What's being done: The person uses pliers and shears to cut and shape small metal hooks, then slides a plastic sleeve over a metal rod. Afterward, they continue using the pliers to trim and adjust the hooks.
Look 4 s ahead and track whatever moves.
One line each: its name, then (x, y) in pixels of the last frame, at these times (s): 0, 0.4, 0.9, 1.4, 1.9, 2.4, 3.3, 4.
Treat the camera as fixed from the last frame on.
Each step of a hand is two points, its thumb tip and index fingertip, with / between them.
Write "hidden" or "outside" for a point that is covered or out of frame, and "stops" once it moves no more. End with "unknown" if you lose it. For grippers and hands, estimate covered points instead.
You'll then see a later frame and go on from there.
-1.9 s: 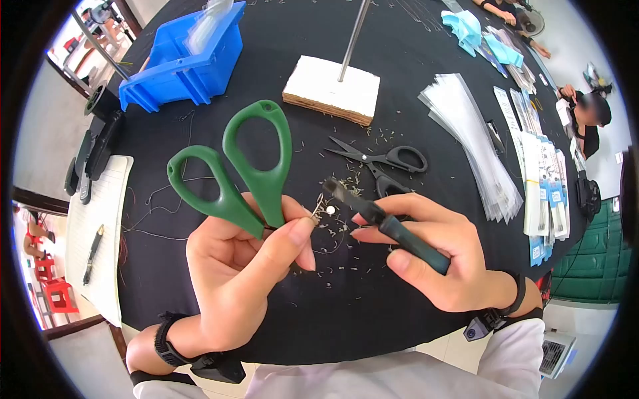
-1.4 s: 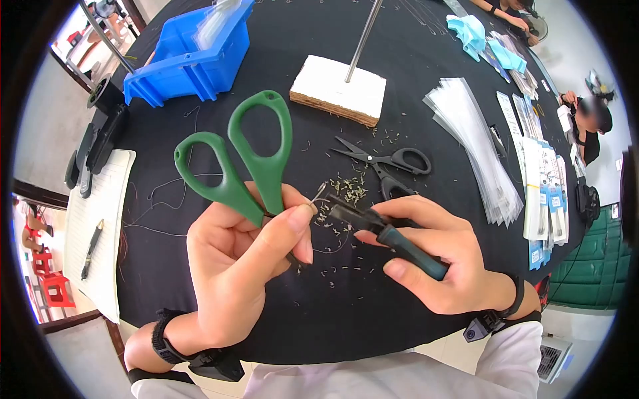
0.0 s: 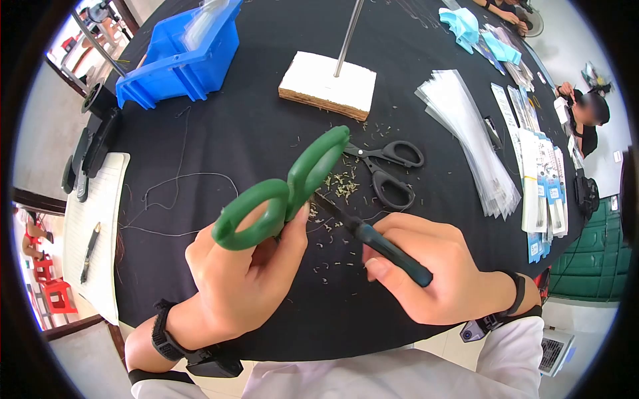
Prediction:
green-handled scissors: (285, 202) (297, 205) (257, 179) (259, 177) (277, 186) (259, 171) (272, 180) (273, 182)
black and blue pliers: (369, 234) (369, 236) (366, 227) (363, 228) (368, 222) (370, 203) (383, 197) (376, 197)
small metal fishing hook rig with line: (315, 197) (321, 202) (308, 190) (304, 184) (313, 198) (300, 170) (318, 185) (313, 181)
left hand: (297, 215)/(288, 200) (298, 217)/(293, 202) (293, 210)/(294, 204) (292, 203)/(295, 196) (300, 203)/(308, 208) (279, 178)/(288, 185) (297, 199)/(307, 204) (291, 196)/(300, 204)
right hand: (373, 266)/(377, 262) (369, 264)/(378, 256) (368, 265)/(365, 245) (365, 264)/(370, 257) (368, 251)/(374, 246) (367, 241)/(373, 213) (376, 229)/(387, 201) (378, 231)/(385, 196)

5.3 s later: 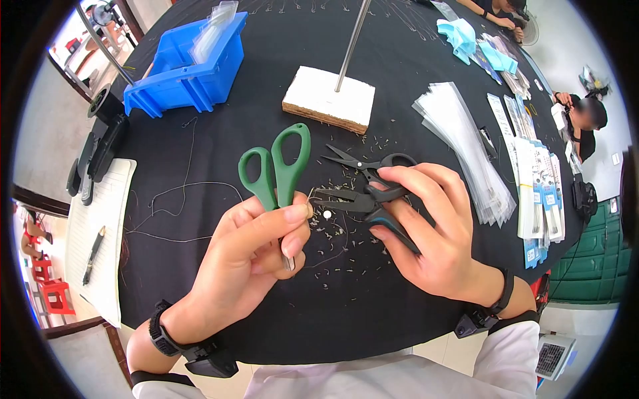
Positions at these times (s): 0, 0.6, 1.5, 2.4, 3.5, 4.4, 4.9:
green-handled scissors: (277, 190) (277, 190) (278, 191) (282, 194) (284, 193) (270, 191) (285, 201)
black and blue pliers: (374, 207) (376, 213) (378, 220) (377, 198) (377, 215) (381, 229) (377, 232)
small metal fishing hook rig with line: (312, 195) (313, 196) (321, 203) (315, 197) (321, 208) (316, 199) (322, 213)
left hand: (292, 204)/(304, 214) (292, 205)/(303, 212) (300, 210)/(308, 212) (301, 205)/(311, 213) (308, 213)/(313, 216) (301, 215)/(301, 208) (313, 228)/(312, 220)

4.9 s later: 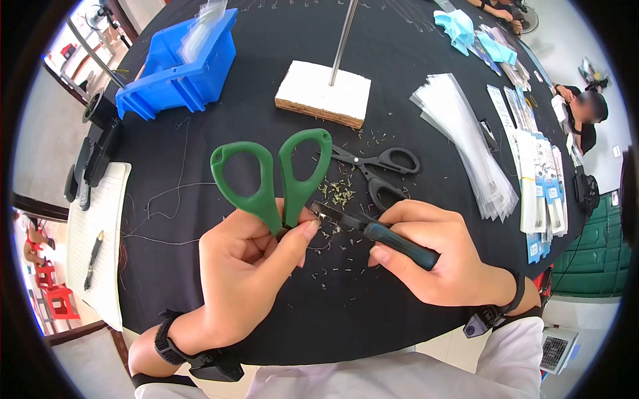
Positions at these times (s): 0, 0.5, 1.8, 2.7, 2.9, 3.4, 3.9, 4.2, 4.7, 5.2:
green-handled scissors: (277, 201) (274, 197) (245, 190) (293, 215) (293, 213) (289, 210) (291, 209) (268, 191) (253, 186) (251, 184)
black and blue pliers: (374, 230) (375, 229) (370, 228) (341, 243) stops
black scissors: (374, 169) (374, 169) (374, 169) (374, 169) (374, 169) (374, 169) (374, 169) (374, 169) (374, 172) (364, 191)
small metal fishing hook rig with line: (316, 212) (318, 212) (297, 195) (339, 230) (337, 232) (334, 229) (333, 228) (316, 204) (301, 190) (288, 179)
left hand: (306, 228)/(306, 220) (303, 225)/(309, 217) (283, 215)/(283, 207) (324, 244)/(322, 232) (323, 241)/(322, 232) (323, 240)/(321, 231) (321, 240)/(322, 237) (302, 222)/(304, 219) (283, 202)/(292, 202) (270, 192)/(285, 199)
right hand: (375, 257)/(377, 249) (371, 255)/(376, 244) (366, 260)/(377, 241) (352, 229)/(352, 223) (346, 236)/(348, 226) (344, 233)/(352, 228) (349, 230)/(356, 229) (383, 192)/(390, 191) (395, 196)/(408, 174) (366, 236)/(384, 189)

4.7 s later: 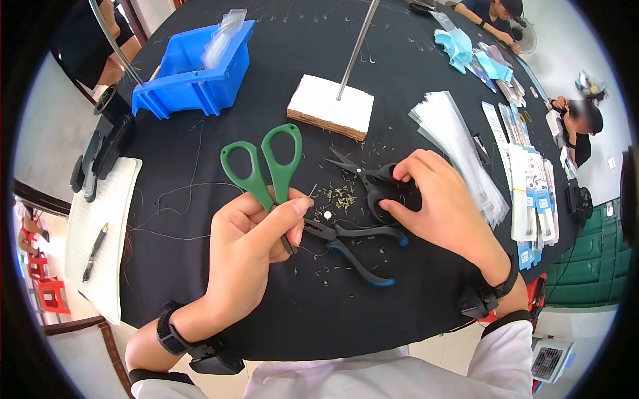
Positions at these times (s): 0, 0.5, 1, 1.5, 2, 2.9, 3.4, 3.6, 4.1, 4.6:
green-handled scissors: (270, 185) (268, 183) (272, 184) (272, 184) (272, 184) (271, 183) (304, 218) (322, 235) (306, 210) (242, 160)
black scissors: (374, 180) (367, 194) (353, 206) (351, 205) (355, 218) (366, 185) (367, 170) stops
small metal fishing hook rig with line: (313, 191) (302, 180) (305, 188) (306, 186) (304, 187) (305, 187) (342, 229) (351, 244) (348, 232) (353, 236)
left hand: (297, 200)/(304, 202) (286, 191)/(298, 198) (292, 194)/(299, 201) (295, 192)/(296, 203) (293, 192)/(295, 201) (291, 195)/(303, 200) (325, 245)/(327, 234) (331, 253)/(335, 237) (332, 235)/(336, 231) (250, 165)/(286, 165)
right hand: (393, 202)/(405, 182) (367, 235)/(384, 194) (365, 238)/(377, 206) (366, 234)/(375, 210) (365, 242)/(378, 237) (378, 211)/(383, 201) (369, 230)/(369, 220) (358, 250)/(356, 236) (363, 231)/(365, 223) (374, 241)/(374, 240)

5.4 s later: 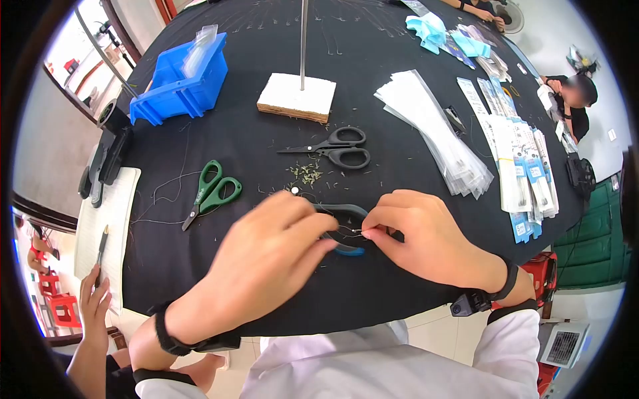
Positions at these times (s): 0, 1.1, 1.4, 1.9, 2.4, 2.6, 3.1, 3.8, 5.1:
small metal fishing hook rig with line: (353, 231) (370, 220) (375, 216) (333, 169) (318, 170) (316, 171) (378, 228) (333, 115) outside
left hand: (324, 248)/(329, 228) (364, 223)/(364, 221) (367, 219)/(371, 218) (328, 182)/(328, 184) (308, 182)/(309, 183) (308, 188)/(311, 192) (349, 216)/(362, 223) (318, 120)/(324, 120) (272, 105)/(285, 108)
right hand: (373, 231)/(375, 228) (386, 230)/(379, 214) (389, 217)/(382, 203) (391, 205)/(390, 196) (381, 173)/(386, 167) (380, 174)/(383, 168) (432, 231)/(441, 225) (349, 117)/(347, 111) outside

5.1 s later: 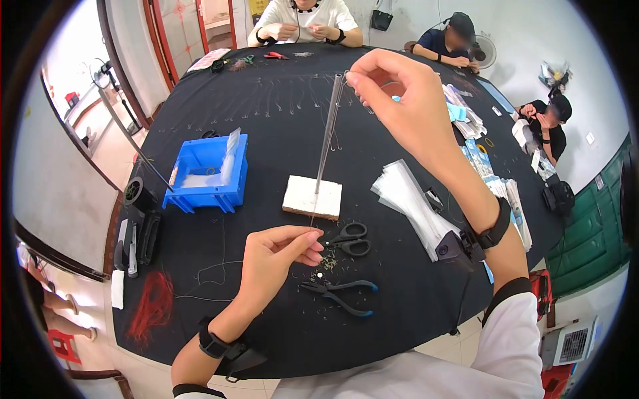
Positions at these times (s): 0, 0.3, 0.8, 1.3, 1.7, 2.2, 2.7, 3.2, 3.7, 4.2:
small metal fishing hook rig with line: (343, 76) (338, 74) (338, 79) (346, 94) (331, 81) (334, 207) (361, 198) (373, 217) (374, 147) (348, 78)
left hand: (313, 234)/(319, 232) (314, 229)/(320, 228) (322, 232)/(328, 233) (328, 230)/(332, 227) (325, 229)/(329, 228) (332, 242)/(334, 241) (330, 233)/(336, 227) (332, 242)/(341, 249) (336, 239)/(342, 242) (336, 230)/(341, 233)
right hand: (354, 78)/(356, 80) (345, 76)/(350, 80) (346, 84)/(348, 86) (360, 96)/(359, 97) (355, 142)/(358, 148) (351, 183)/(336, 191) (375, 190)/(366, 195) (385, 205)/(375, 209) (388, 149)/(378, 158) (366, 78)/(352, 85)

